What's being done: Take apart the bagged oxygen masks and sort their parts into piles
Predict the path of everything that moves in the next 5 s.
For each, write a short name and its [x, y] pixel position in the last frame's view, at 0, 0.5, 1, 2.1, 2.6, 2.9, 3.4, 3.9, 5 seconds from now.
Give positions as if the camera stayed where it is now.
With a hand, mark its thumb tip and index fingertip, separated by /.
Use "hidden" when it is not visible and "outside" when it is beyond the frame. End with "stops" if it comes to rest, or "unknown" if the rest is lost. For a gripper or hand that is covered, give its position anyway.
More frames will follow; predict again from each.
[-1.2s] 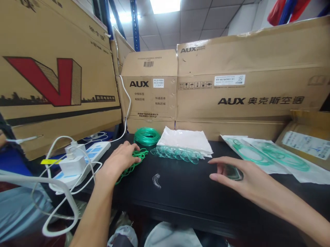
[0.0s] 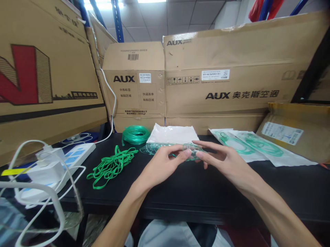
clear green oxygen mask: [191, 152] [194, 158] [196, 157] [198, 161] [203, 168] [199, 162] [197, 160] [195, 170] [203, 166]
metal nose clip: [187, 148] [191, 155] [195, 150] [196, 150] [194, 160] [190, 159] [187, 159] hidden hidden
left hand: [192, 151]/[194, 159] [192, 154]/[197, 151] [194, 153]/[193, 153] [197, 157]/[197, 156] [198, 169]/[200, 155] [195, 168]/[195, 154] [193, 167]/[192, 155] [186, 166]/[182, 166] [166, 164]/[168, 160]
right hand: [197, 152]/[192, 143] [196, 154]/[190, 148] [197, 150]/[190, 143] [196, 151]/[189, 148] [197, 156]/[203, 172] [197, 166]/[195, 158] [196, 162]/[195, 155] [197, 173]/[195, 160] [205, 165]/[199, 158]

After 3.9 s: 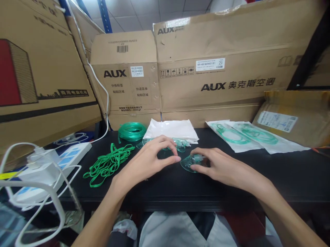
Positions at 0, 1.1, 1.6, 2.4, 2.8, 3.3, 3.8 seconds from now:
clear green oxygen mask: [192, 163] [199, 158] [194, 139] [186, 145] stops
white and clear packaging bag: [264, 137] [264, 137] [264, 137] [264, 137] [264, 137] [264, 137] [241, 136]
green oxygen tubing: [262, 137] [262, 137] [262, 137] [262, 137] [262, 137] [262, 137] [246, 135]
left hand: [181, 160]/[177, 160] [162, 159]/[164, 155] [178, 144]/[180, 139] [176, 144]/[179, 140] [176, 144]/[178, 138] [206, 175]/[205, 169] [219, 180]/[218, 181]
right hand: [193, 166]/[191, 154] [200, 158]/[195, 151] [195, 138]/[191, 134] [188, 143]/[182, 140] [186, 142]/[181, 138] [247, 144]/[241, 141] [252, 144]/[248, 148]

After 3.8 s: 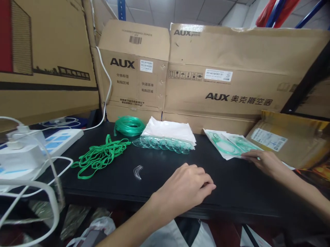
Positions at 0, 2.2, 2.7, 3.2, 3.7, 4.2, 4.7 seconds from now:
white and clear packaging bag: [246, 148] [245, 191] [170, 126] [176, 130] [175, 132] [176, 130] [173, 132]
clear green oxygen mask: hidden [219, 185] [215, 152] [215, 152] [215, 152] [215, 152] [201, 169]
green oxygen tubing: [246, 147] hidden [256, 195] [246, 188] [246, 188] [246, 188] [232, 208]
green elastic strap: hidden [229, 191] [216, 156] [216, 156] [216, 156] [216, 156] [203, 175]
left hand: [215, 187]/[213, 188] [203, 155]/[206, 146] [155, 114]/[152, 111] [168, 134]/[167, 129] [169, 136]/[167, 133] [174, 126]/[169, 122] [203, 150]/[200, 152]

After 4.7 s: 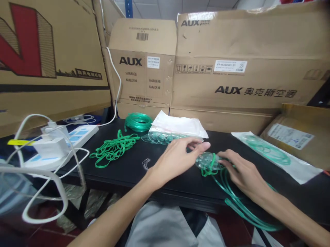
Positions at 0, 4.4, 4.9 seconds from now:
clear green oxygen mask: [208, 163] [170, 159] [170, 159]
green oxygen tubing: [240, 202] [142, 116] [136, 118]
green elastic strap: [210, 169] [170, 165] [170, 165]
left hand: [210, 144]/[207, 146] [131, 111]/[131, 110] [130, 107]/[122, 106]
right hand: [222, 161]/[217, 158] [154, 123]/[157, 125] unknown

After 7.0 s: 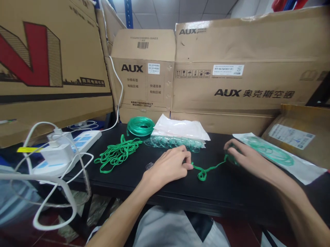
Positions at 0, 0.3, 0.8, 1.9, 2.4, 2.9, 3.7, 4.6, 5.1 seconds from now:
clear green oxygen mask: [233, 156] [218, 159] [212, 159] [230, 164] [234, 176] [242, 161] [143, 154] [196, 168] [199, 165]
green elastic strap: [205, 172] [202, 170] [182, 198] [199, 131] [208, 179] [191, 139] [117, 150] [133, 161] hidden
left hand: [193, 166]/[190, 168] [207, 162]/[201, 161] [204, 163]/[198, 170] [173, 124]/[168, 119] [218, 168]/[218, 155] [170, 140]/[171, 145] [122, 128]/[121, 130] [145, 155]/[146, 158] [189, 159]/[187, 165]
right hand: [226, 149]/[223, 151] [213, 154]/[210, 156] [205, 155]/[205, 156] [217, 148]/[209, 149] [219, 161]/[208, 162] [231, 139]/[219, 143] [127, 148]/[130, 151] [190, 174]/[186, 159] [190, 170]/[188, 154]

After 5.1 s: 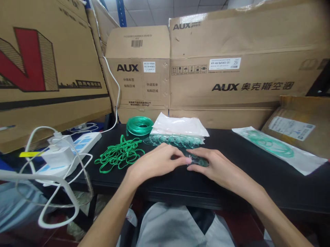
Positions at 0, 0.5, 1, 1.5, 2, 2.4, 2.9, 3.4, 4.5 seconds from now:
clear green oxygen mask: [197, 161] [193, 145] [195, 145] [197, 150] [200, 149] [197, 152] [197, 153] [201, 158] [199, 157]
metal nose clip: [189, 158] [190, 143] [195, 144] [195, 148] [199, 146] [194, 147] [195, 147] [194, 153] hidden
left hand: [187, 156]/[185, 162] [190, 140]/[191, 149] [192, 142]/[195, 147] [195, 151]/[199, 145] [198, 147]/[197, 148] [196, 151]/[195, 153] [196, 152]/[194, 153] [199, 158]/[199, 150] [169, 167]/[166, 166]
right hand: [189, 167]/[187, 150] [194, 147]/[192, 136] [198, 144]/[196, 137] [199, 149]/[192, 141] [200, 146]/[195, 141] [196, 148]/[192, 144] [196, 149]/[191, 145] [197, 147]/[194, 150] [198, 157]/[195, 151]

